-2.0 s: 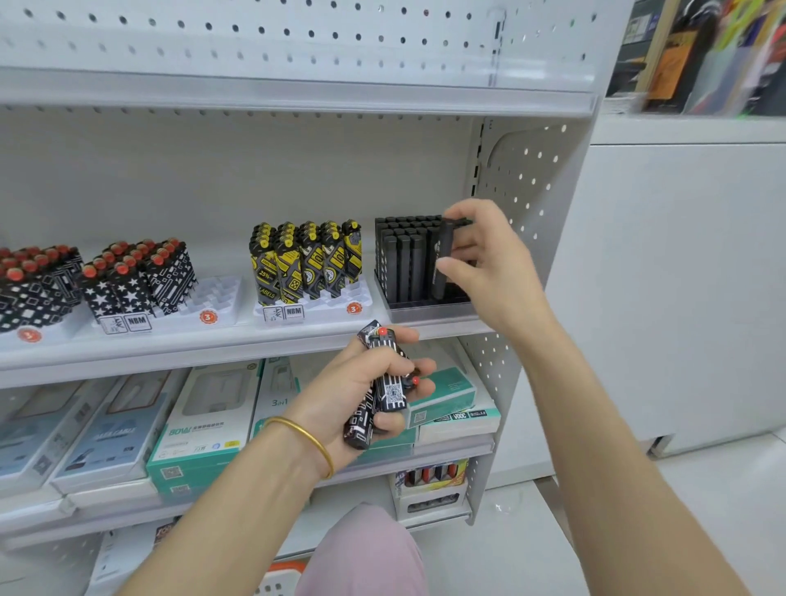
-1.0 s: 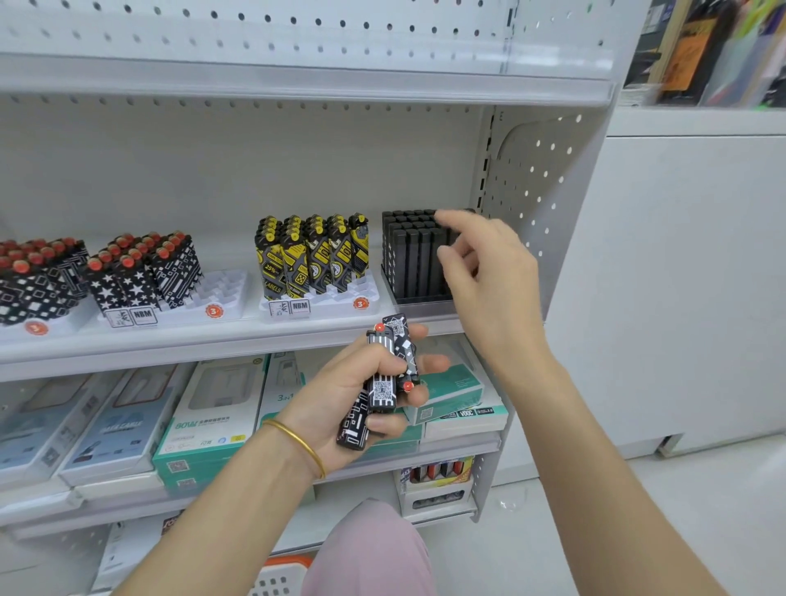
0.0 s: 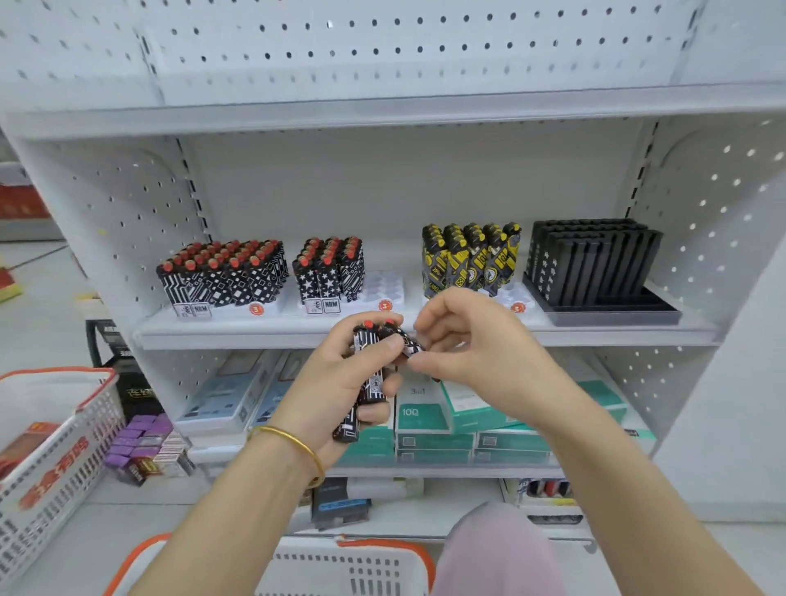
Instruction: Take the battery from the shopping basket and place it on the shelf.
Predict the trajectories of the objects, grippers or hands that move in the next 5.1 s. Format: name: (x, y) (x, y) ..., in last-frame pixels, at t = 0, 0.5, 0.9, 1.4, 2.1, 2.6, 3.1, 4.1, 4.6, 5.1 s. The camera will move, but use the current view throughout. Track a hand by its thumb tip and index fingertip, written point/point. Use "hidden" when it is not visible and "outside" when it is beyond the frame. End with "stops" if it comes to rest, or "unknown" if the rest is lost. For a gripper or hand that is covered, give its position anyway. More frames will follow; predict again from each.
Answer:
diamond-patterned lighter: (404, 343) (360, 266) (361, 271) (354, 276) stops
line-striped lighter: (370, 365) (314, 360) (324, 359) (334, 363) (346, 359) (364, 332) (378, 250) (371, 259) stops
black lighter: hidden (327, 341) (334, 344) (344, 349) (342, 347) (341, 345) (350, 354) (420, 347) (638, 266) (619, 266)
black-and-white patterned lighter: (348, 419) (289, 402) (297, 400) (305, 404) (312, 421) (318, 413) (328, 389) (381, 414) (472, 397) (563, 379)
left hand: (401, 342)/(404, 320) (338, 352)/(356, 313) (337, 358)/(364, 317) (348, 361)/(370, 325) (387, 376)/(370, 336) (373, 360)/(363, 333) (362, 343)/(375, 323) (425, 345)/(438, 317) (551, 350)/(547, 354) (609, 397)/(583, 342)
right hand: (405, 359)/(417, 332) (363, 261)/(344, 232) (354, 262)/(352, 234) (328, 252)/(344, 243) (345, 270)/(342, 267) (363, 320)/(360, 301) (383, 228)/(366, 219) (408, 289)/(420, 298) (634, 251)/(650, 227) (628, 256)/(603, 223)

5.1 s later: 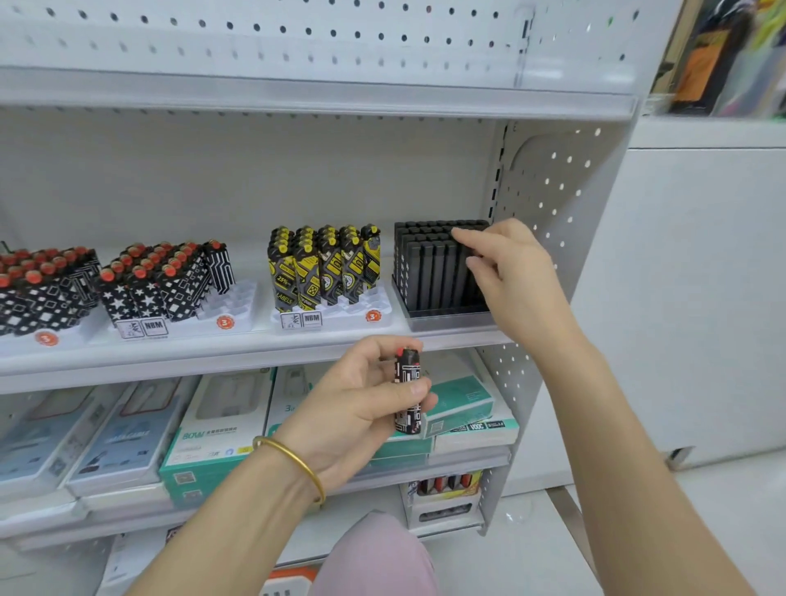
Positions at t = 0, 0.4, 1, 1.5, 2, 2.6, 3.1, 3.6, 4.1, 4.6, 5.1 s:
black-and-white patterned lighter: (408, 392) (361, 340) (217, 263) (214, 270) stops
left hand: (444, 408)/(427, 350) (396, 351)/(349, 286) (216, 355)/(223, 323) (208, 357)/(221, 318) (211, 357)/(225, 320) (209, 357)/(224, 323) (208, 361)/(225, 323) outside/(160, 591) outside outside outside
right hand: (477, 258)/(455, 226) (348, 327)/(347, 313) (221, 226)/(201, 223) (229, 244)/(209, 242) (203, 240)/(202, 236) (218, 242)/(198, 229) (223, 234)/(188, 220) outside outside outside outside

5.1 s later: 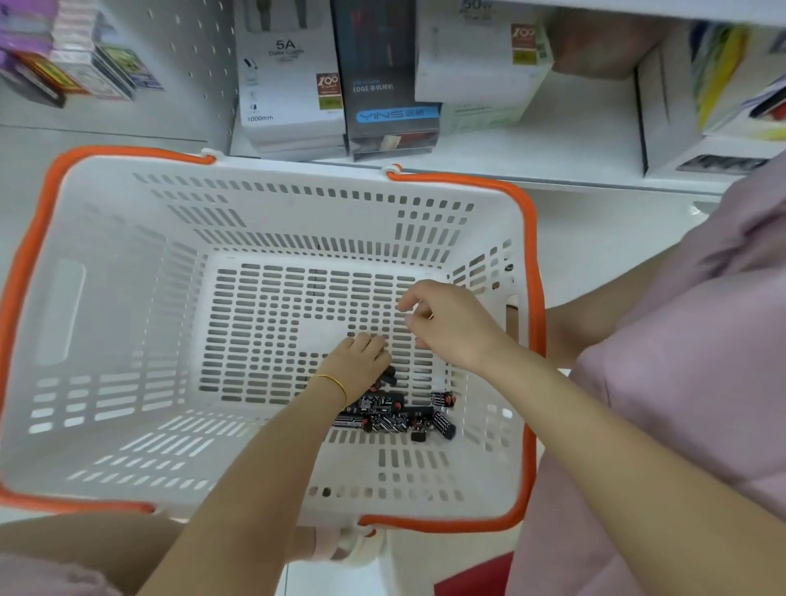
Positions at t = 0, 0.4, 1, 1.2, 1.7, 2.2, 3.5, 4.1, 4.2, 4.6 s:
black lighter: hidden hidden hidden hidden (390, 366) (435, 227) hidden hidden hidden hidden
left hand: (368, 362)/(389, 340) (369, 355)/(370, 336) (339, 395)/(360, 366) (340, 391)/(362, 366) (367, 383)/(376, 365) (454, 289)/(468, 232) unknown
right hand: (410, 307)/(396, 303) (416, 309)/(402, 305) (413, 314)/(403, 310) (415, 315)/(404, 312) (412, 315)/(402, 310) (445, 209)/(438, 195) unknown

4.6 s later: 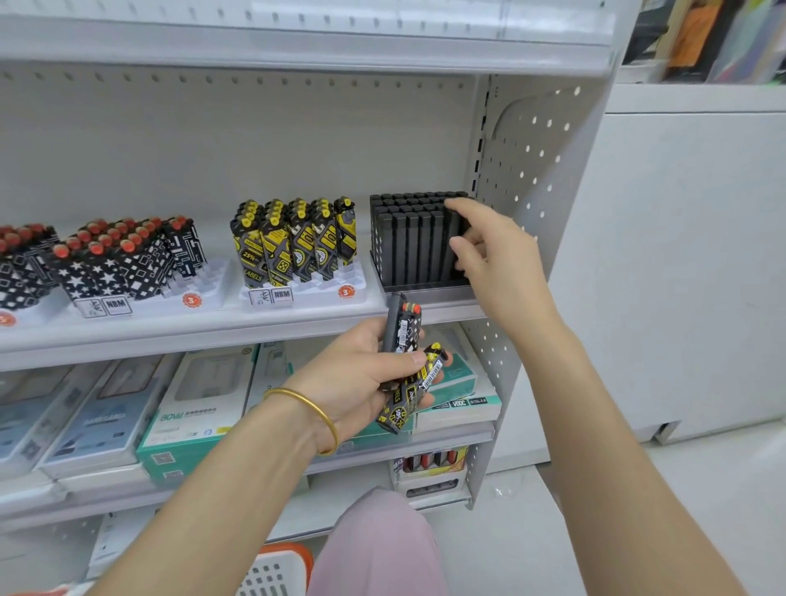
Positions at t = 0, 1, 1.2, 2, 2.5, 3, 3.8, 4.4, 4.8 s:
black lighter: (393, 324) (467, 238) (463, 239) hidden hidden hidden hidden hidden hidden
diamond-patterned lighter: (410, 329) (419, 324) (419, 323) (361, 302) (176, 244) (178, 256) (175, 250) stops
yellow-and-black lighter: (411, 391) (415, 377) (414, 375) (356, 374) (188, 384) (167, 373) (160, 366) stops
left hand: (428, 360)/(428, 335) (431, 347)/(432, 327) (429, 345)/(437, 329) (368, 342)/(383, 320) (198, 374)/(209, 338) (178, 367)/(191, 327) (172, 358)/(182, 317) (173, 356)/(184, 318) (172, 362)/(185, 321)
right hand: (459, 237)/(444, 195) (464, 231)/(467, 199) (458, 233)/(459, 204) (362, 288)/(350, 266) (181, 210)/(155, 206) (180, 229)/(161, 219) (192, 216)/(164, 219) (177, 227)/(148, 215) (173, 222)/(143, 213)

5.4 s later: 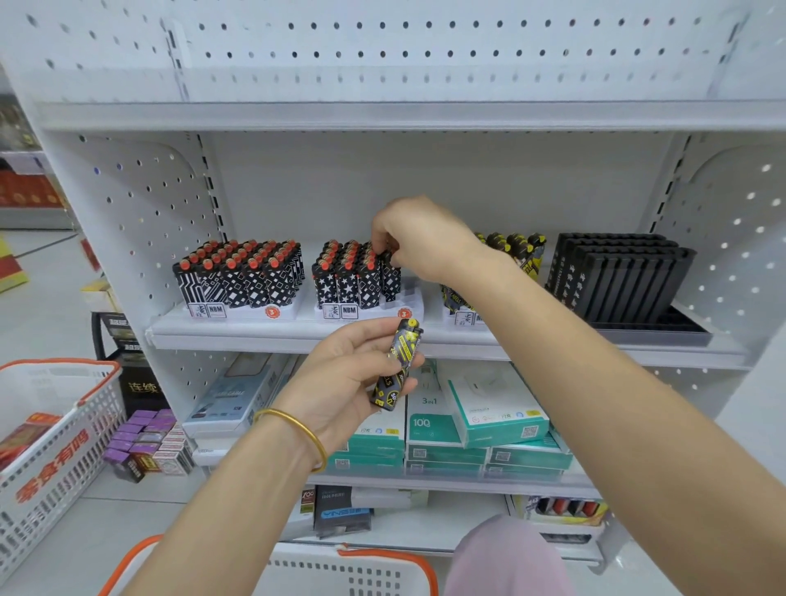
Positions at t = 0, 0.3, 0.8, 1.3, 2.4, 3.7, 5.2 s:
yellow-and-black lighter: (395, 365) (399, 354) (515, 334) (535, 267) (504, 282) hidden hidden
left hand: (403, 366)/(415, 324) (399, 371)/(410, 313) (500, 356)/(505, 308) (471, 304)/(485, 245) (477, 309)/(478, 248) outside outside
right hand: (402, 247)/(374, 246) (427, 221)/(383, 203) (529, 324)/(537, 295) (545, 253)/(529, 230) (521, 253)/(500, 247) outside outside

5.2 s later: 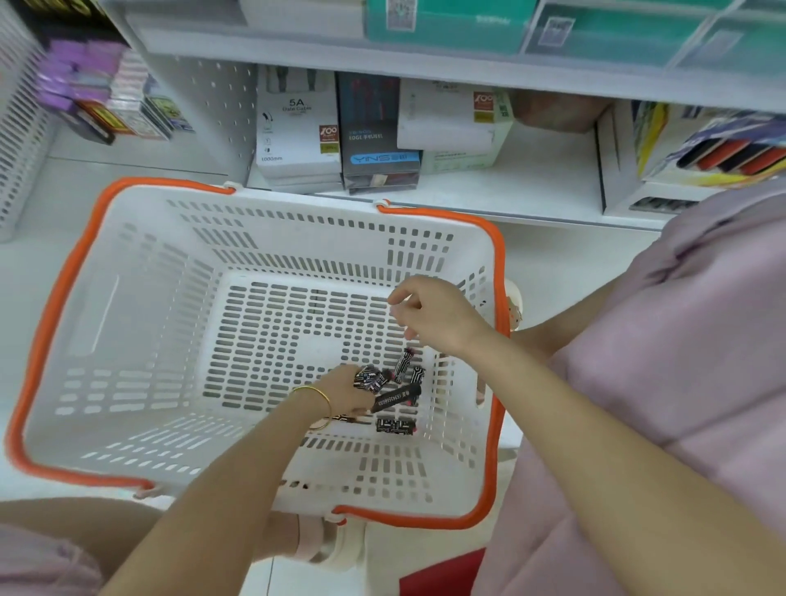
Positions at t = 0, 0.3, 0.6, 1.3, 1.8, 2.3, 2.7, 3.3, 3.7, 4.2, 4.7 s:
black lighter with white lettering: (395, 397) (401, 312) (511, 205) hidden hidden hidden hidden hidden hidden hidden hidden
black lighter with white lettering: hidden (352, 352) (421, 272) hidden hidden hidden hidden hidden hidden hidden hidden
pair of black-and-white patterned lighters: (372, 377) (358, 309) (421, 202) hidden hidden hidden hidden hidden hidden hidden hidden
left hand: (367, 402)/(369, 394) (375, 339)/(377, 332) (464, 239)/(478, 235) unknown
right hand: (395, 300)/(387, 300) (427, 275)/(411, 265) (518, 184)/(522, 148) unknown

